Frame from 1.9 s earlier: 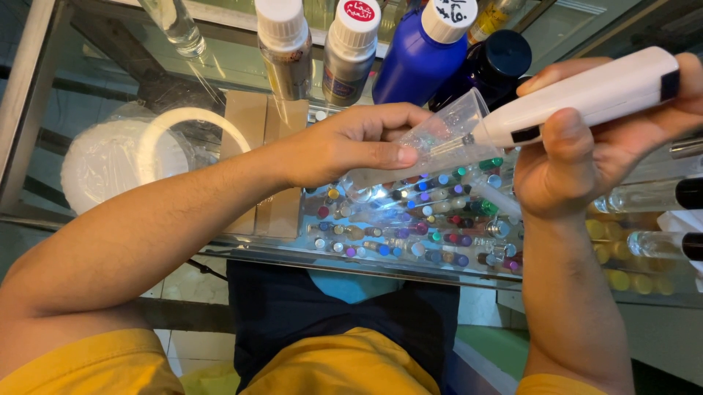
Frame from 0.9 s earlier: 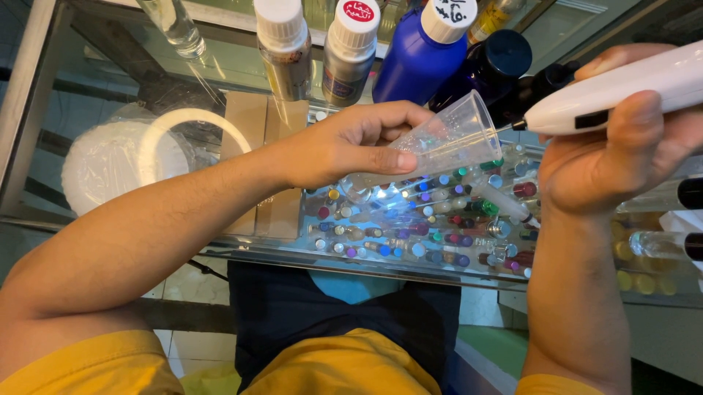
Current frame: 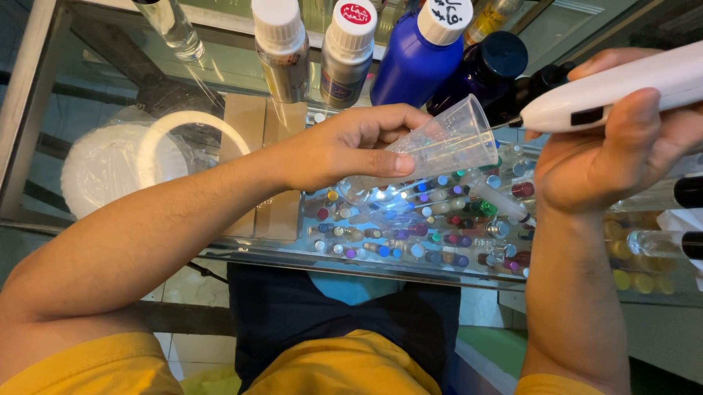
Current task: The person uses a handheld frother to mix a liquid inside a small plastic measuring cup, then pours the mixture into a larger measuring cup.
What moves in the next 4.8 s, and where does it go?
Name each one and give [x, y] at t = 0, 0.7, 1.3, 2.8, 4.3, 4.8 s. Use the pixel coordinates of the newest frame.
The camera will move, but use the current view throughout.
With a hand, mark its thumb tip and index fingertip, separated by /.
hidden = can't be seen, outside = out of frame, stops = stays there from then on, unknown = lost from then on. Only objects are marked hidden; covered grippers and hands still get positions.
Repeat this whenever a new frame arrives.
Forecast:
white handheld frother: [617, 90] [614, 69] [609, 82] [625, 281] [519, 160] [513, 169]
clear plastic measuring cup: [446, 142] [441, 143] [438, 168] [424, 174] [418, 162] [411, 161]
left hand: [409, 167]/[447, 138] [408, 168]/[443, 147] [409, 186]/[441, 163] [401, 218]/[423, 189] [401, 200]/[421, 172] [395, 202]/[419, 170]
right hand: [636, 104]/[681, 53] [676, 87]/[605, 49] outside/[678, 14] [588, 326]/outside [509, 177]/[533, 140] [509, 186]/[524, 151]

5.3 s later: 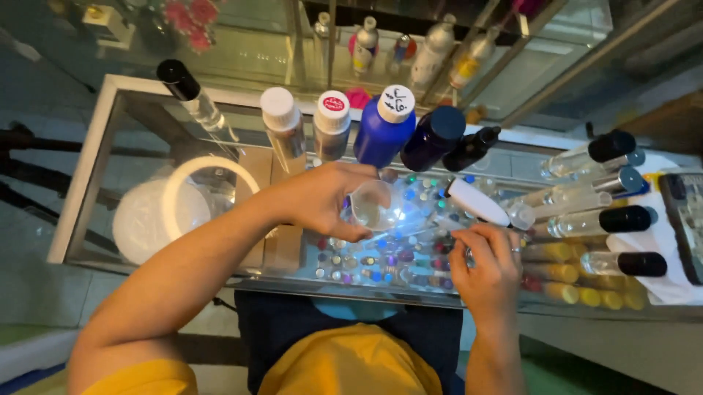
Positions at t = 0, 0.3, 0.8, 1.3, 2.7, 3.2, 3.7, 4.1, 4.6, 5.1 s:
clear plastic measuring cup: [372, 205] [374, 205] [252, 171] [246, 168] [253, 169] stops
left hand: [370, 235]/[383, 206] [367, 234]/[372, 189] [287, 194]/[253, 165] [277, 197]/[239, 173] [391, 377]/[395, 317] [352, 318]/[351, 323] [404, 368]/[381, 322] [383, 278]/[363, 267] [389, 276]/[370, 266] [389, 275]/[374, 263]
right hand: [462, 235]/[455, 235] [470, 237]/[457, 241] [470, 237]/[456, 244] [455, 242]/[469, 265] unknown

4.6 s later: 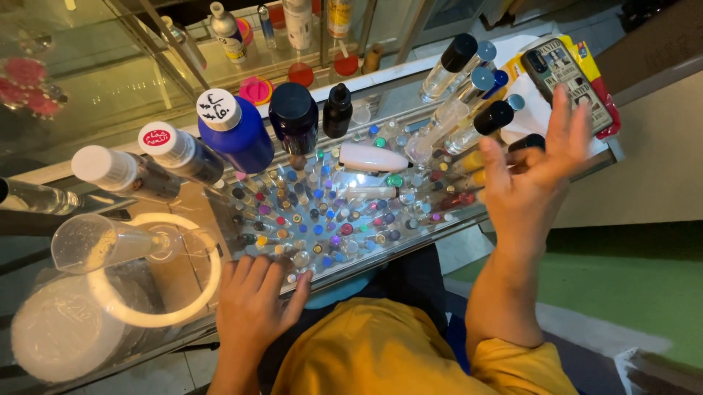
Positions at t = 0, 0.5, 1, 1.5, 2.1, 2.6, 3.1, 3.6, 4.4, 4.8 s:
clear glass perfume bottle: [461, 136] [461, 136] [455, 145] [391, 261] [332, 239] [335, 228] [329, 221] [326, 213] [323, 238] [338, 251]
black bottle cap: [493, 117] [493, 117] [481, 129] [408, 259] [307, 244] [313, 225] [218, 268] [106, 297] stops
spray pump with dip tube: hidden hidden hidden hidden hidden hidden [325, 222] [323, 214] [319, 246] [329, 263]
left hand: [307, 272]/[286, 271] [307, 270]/[288, 266] [307, 270]/[288, 264] [318, 296]/[299, 266] [317, 274]/[297, 238] [321, 250]/[303, 214] [247, 267]/[187, 256] [130, 295]/[44, 305] [281, 311]/[250, 279] [310, 275]/[324, 257]
right hand: [496, 135]/[575, 122] [464, 135]/[517, 97] [453, 141]/[487, 114] [395, 300]/[377, 243] [320, 267]/[332, 227] [313, 254]/[328, 203] [306, 246]/[309, 206] [300, 238]/[307, 197] [296, 265]/[288, 232] [315, 255]/[304, 242]

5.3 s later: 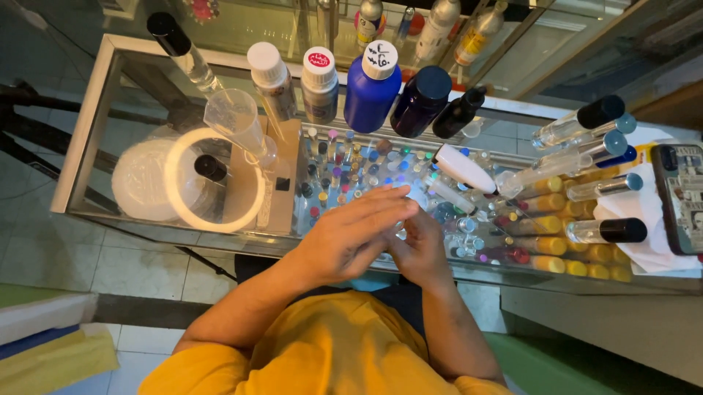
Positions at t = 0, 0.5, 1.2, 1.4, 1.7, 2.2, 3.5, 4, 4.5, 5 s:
clear glass perfume bottle: [399, 229] [377, 210] [356, 206] [356, 203] [350, 199] [346, 197] [329, 223] [333, 218] [343, 211] [343, 204]
spray pump with dip tube: [401, 233] [383, 209] [366, 202] [388, 188] [424, 183] [434, 164] hidden hidden hidden hidden
left hand: [399, 231]/[415, 206] [395, 224]/[385, 195] [371, 220]/[365, 193] [365, 216]/[362, 189] [360, 210]/[356, 183] [359, 209]/[350, 179] [329, 232]/[337, 217] [332, 234]/[343, 211] [347, 223]/[349, 199] [354, 215]/[351, 192]
right hand: [381, 226]/[382, 207] [369, 243]/[424, 192] [365, 205]/[367, 196] [388, 190]/[388, 179] [426, 183]/[434, 176] [428, 167]/[436, 161] [265, 160]/[245, 102] [426, 69]/[425, 56] [494, 146]/[484, 132] [474, 150]/[476, 124]

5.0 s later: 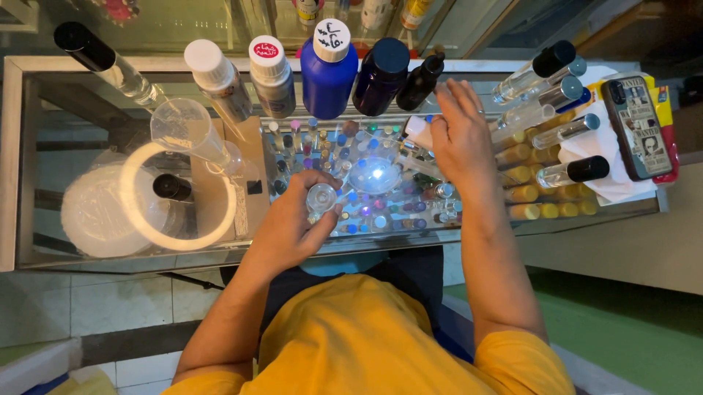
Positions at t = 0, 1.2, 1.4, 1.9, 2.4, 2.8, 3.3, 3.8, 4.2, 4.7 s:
clear plastic measuring cup: [192, 134] [192, 134] [192, 134] [192, 134] [193, 128] [391, 100] [438, 124] [437, 113] [427, 126] [428, 122]
clear glass perfume bottle: [321, 199] [325, 206] [323, 203] [305, 215] [306, 216] [311, 196] [344, 164] [350, 163] [349, 157] [345, 156]
small clear plastic funnel: hidden [334, 200] [329, 204] [309, 209] [309, 212] [314, 188] [348, 152] [353, 152] stops
left hand: [335, 208]/[327, 185] [334, 212]/[334, 186] [328, 213]/[329, 184] [312, 224]/[325, 185] [309, 231]/[320, 203] [328, 204]/[313, 185] [347, 185]/[362, 156] [348, 176]/[371, 168] [355, 175]/[370, 167] [360, 171]/[366, 152]
right hand: [440, 117]/[437, 90] [345, 185]/[334, 196] [332, 182]/[320, 173] [208, 172]/[183, 105] [191, 163]/[173, 100] [366, 132]/[396, 48] [415, 148]/[428, 95] [414, 143]/[425, 66] [406, 149]/[424, 78] [393, 139]/[428, 78]

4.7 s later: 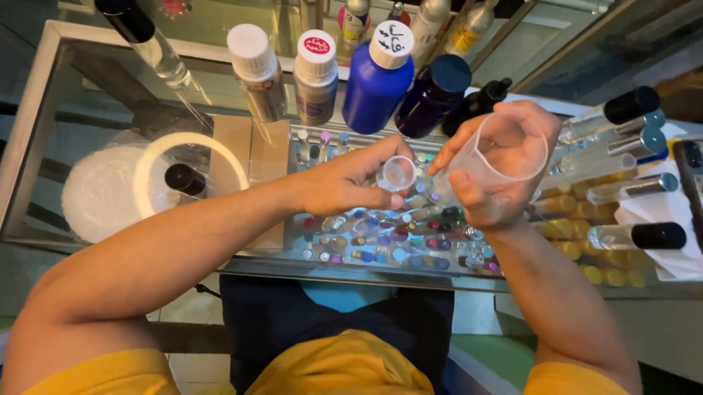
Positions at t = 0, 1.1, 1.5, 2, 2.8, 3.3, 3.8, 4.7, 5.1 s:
clear plastic measuring cup: [494, 157] [478, 170] [490, 164] [493, 177] [490, 158] [474, 151] [496, 151] [457, 148] [449, 155]
clear glass perfume bottle: [389, 181] [386, 180] [381, 179] [374, 179] [378, 171] [380, 173] [380, 177] [385, 172] [384, 173]
left hand: [404, 201]/[414, 180] [401, 194]/[411, 165] [399, 199]/[402, 180] [396, 201]/[398, 167] [401, 193]/[399, 174] [398, 200]/[404, 172] [394, 210]/[406, 168] [397, 189]/[398, 170] [398, 189]/[398, 170]
right hand: [452, 170]/[506, 106] [432, 188]/[485, 120] [447, 187]/[496, 110] [455, 182]/[506, 128] [446, 164]/[501, 119] [432, 165]/[484, 112] [459, 169]/[512, 114] [419, 162]/[463, 121] [422, 163]/[459, 124]

